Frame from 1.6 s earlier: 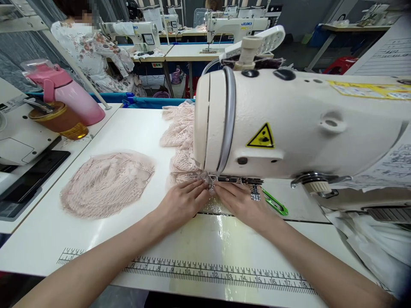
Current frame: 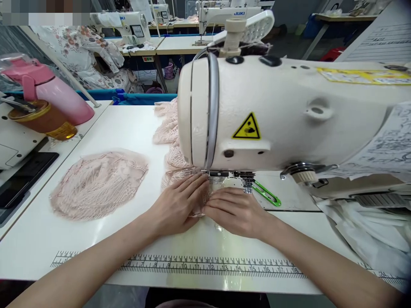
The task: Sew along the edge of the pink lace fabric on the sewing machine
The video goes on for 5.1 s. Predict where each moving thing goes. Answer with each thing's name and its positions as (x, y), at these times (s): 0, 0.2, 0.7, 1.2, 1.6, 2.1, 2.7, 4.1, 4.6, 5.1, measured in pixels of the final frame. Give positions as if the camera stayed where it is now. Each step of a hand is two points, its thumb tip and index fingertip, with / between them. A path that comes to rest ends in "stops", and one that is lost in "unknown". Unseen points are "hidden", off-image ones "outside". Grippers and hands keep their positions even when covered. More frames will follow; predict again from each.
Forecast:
pink lace fabric piece: (183, 180) (185, 181) (186, 180) (185, 179) (185, 177) (185, 174) (184, 170) (183, 168) (181, 166) (180, 166)
left hand: (202, 211)/(210, 185) (203, 212)/(210, 182) (194, 204)/(209, 182) (194, 203)/(207, 179) (200, 205)/(208, 178) (200, 201)/(207, 179) (203, 197)/(210, 180) (196, 186)/(201, 181) (196, 188)/(205, 179) (196, 188)/(208, 180)
right hand: (211, 208)/(206, 211) (209, 208)/(205, 211) (204, 212)/(201, 213) (205, 208)/(202, 210) (213, 202)/(205, 208) (221, 194)/(212, 200) (220, 191)/(216, 192) (214, 189)/(207, 190) (223, 185)/(210, 184) unknown

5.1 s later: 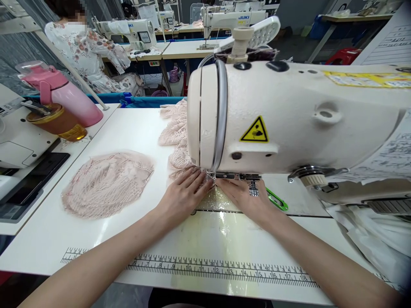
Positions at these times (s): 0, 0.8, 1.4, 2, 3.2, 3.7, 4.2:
pink lace fabric piece: (184, 168) (186, 166) (184, 165) (183, 165) (189, 161) (185, 160) (185, 160)
left hand: (201, 190)/(212, 182) (206, 193)/(210, 182) (205, 191)/(209, 178) (204, 192)/(209, 178) (178, 159)/(182, 157) (138, 185)/(137, 189) (124, 184)/(112, 189)

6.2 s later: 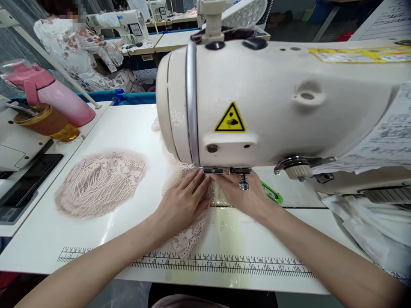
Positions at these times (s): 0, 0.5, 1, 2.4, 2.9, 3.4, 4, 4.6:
pink lace fabric piece: (187, 210) (187, 210) (187, 208) (190, 188) (188, 185) (185, 184) (186, 182) (185, 177)
left hand: (210, 198)/(211, 177) (210, 197)/(210, 176) (210, 196)/(210, 176) (197, 206)/(202, 208) (195, 200)/(196, 209) (199, 208)/(201, 200) (203, 205)/(206, 194) (201, 197)/(205, 191)

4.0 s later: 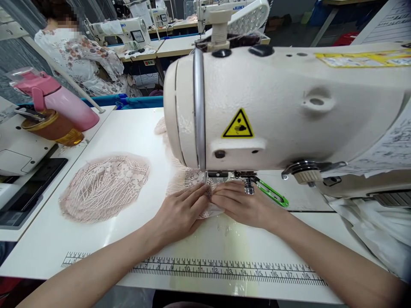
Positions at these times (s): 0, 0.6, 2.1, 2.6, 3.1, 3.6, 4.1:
pink lace fabric piece: (189, 186) (189, 181) (186, 176) (186, 175) stops
left hand: (206, 209)/(210, 198) (204, 201)/(209, 195) (201, 196)/(206, 180) (203, 196)/(209, 181) (203, 197)/(209, 193) (195, 193)/(202, 190) (199, 197)/(203, 184)
right hand: (222, 196)/(215, 199) (222, 193)/(214, 194) (219, 189)/(212, 185) unknown

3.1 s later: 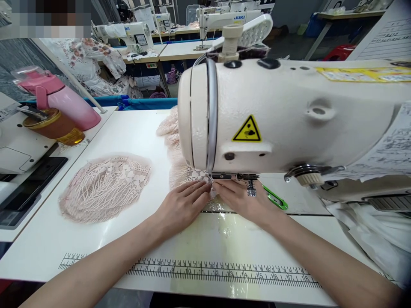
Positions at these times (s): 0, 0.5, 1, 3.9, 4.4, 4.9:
left hand: (205, 199)/(211, 195) (198, 194)/(204, 192) (201, 198)/(206, 186) (198, 198)/(209, 185) (199, 197)/(208, 184) (198, 195)/(205, 183)
right hand: (227, 188)/(215, 183) (222, 189)/(215, 191) (212, 196)/(205, 198) (233, 188)/(214, 182) (218, 194)/(209, 196) (217, 195)/(208, 198)

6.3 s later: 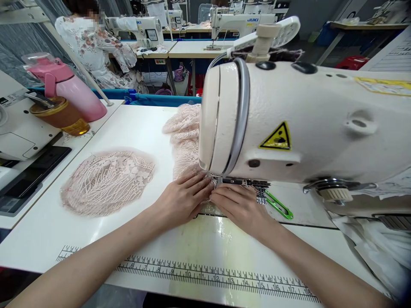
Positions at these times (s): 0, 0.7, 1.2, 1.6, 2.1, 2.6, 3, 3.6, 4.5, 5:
left hand: (206, 199)/(215, 187) (208, 199)/(216, 185) (212, 199)/(218, 186) (212, 198)/(217, 186) (203, 195)/(211, 188) (202, 193)/(210, 185) (204, 196)/(210, 183) (208, 197)/(212, 184) (209, 184)/(207, 177) (162, 167)/(163, 150)

